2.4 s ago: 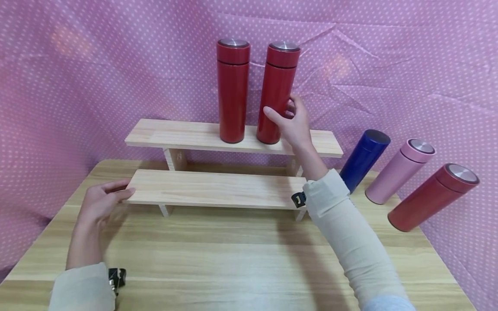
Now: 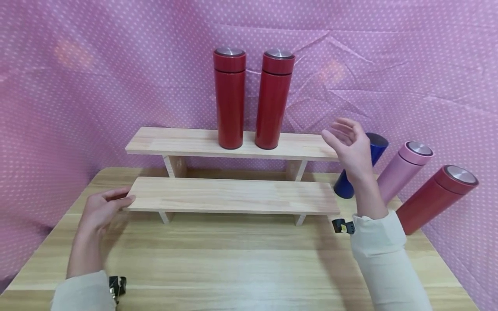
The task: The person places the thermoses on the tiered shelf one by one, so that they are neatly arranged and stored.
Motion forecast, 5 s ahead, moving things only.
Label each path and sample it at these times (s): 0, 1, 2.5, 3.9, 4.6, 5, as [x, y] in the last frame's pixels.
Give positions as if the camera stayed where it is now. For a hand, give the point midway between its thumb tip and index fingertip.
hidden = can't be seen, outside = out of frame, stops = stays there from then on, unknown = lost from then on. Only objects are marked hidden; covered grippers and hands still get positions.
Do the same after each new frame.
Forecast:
blue thermos: [369, 155] [369, 155] [369, 155] [354, 162] [359, 164] [364, 159]
right hand: [326, 125] [367, 141] [364, 170] [347, 174] [348, 173] [351, 169]

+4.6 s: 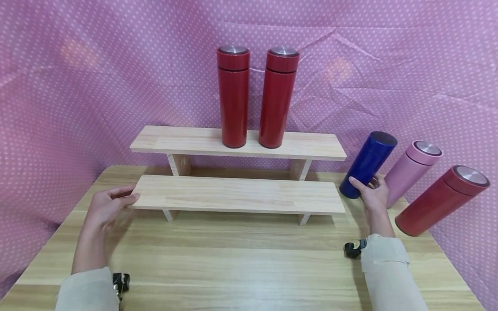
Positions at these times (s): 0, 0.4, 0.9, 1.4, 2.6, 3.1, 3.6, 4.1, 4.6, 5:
blue thermos: [368, 164] [374, 159] [378, 156] [381, 153] [392, 137] [397, 126] [394, 119] [383, 113] [367, 108] [360, 106]
right hand: [354, 173] [358, 170] [361, 167] [361, 165] [368, 150] [370, 142] [367, 134] [357, 131] [345, 126] [338, 123]

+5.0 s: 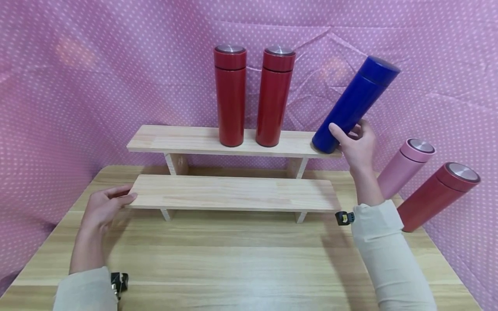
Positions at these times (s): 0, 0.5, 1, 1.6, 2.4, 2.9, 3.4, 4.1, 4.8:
blue thermos: [355, 105] [345, 101] [335, 100] [330, 100] stops
right hand: [334, 122] [328, 118] [321, 116] [318, 116] [318, 117] [326, 123] [337, 127] [366, 136] [394, 140]

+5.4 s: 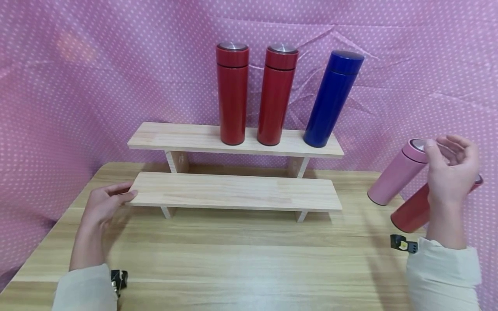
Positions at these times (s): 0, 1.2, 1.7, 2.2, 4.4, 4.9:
red thermos: [425, 206] [425, 206] [425, 206] [425, 206] [437, 197] [435, 196]
right hand: [433, 139] [484, 158] [476, 171] [461, 178] [413, 205] [414, 205]

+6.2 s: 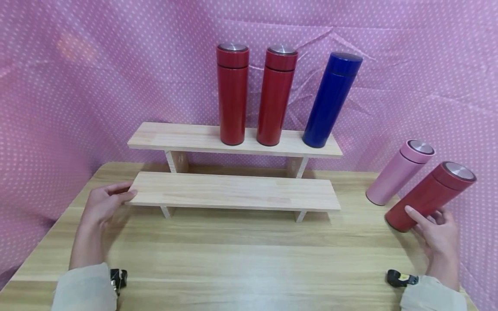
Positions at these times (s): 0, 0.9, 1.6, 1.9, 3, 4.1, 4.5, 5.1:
red thermos: hidden [431, 181] [415, 169] [406, 163] [384, 158] [340, 153] [323, 150] [307, 149]

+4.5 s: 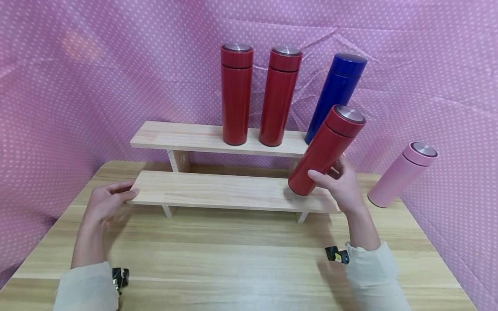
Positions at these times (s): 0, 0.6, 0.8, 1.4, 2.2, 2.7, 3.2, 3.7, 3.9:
red thermos: [326, 150] [310, 149] [303, 150] [283, 150] [260, 150] [248, 150] [240, 153] stops
right hand: [311, 161] [296, 160] [290, 160] [272, 160] [253, 161] [242, 160] [235, 163] stops

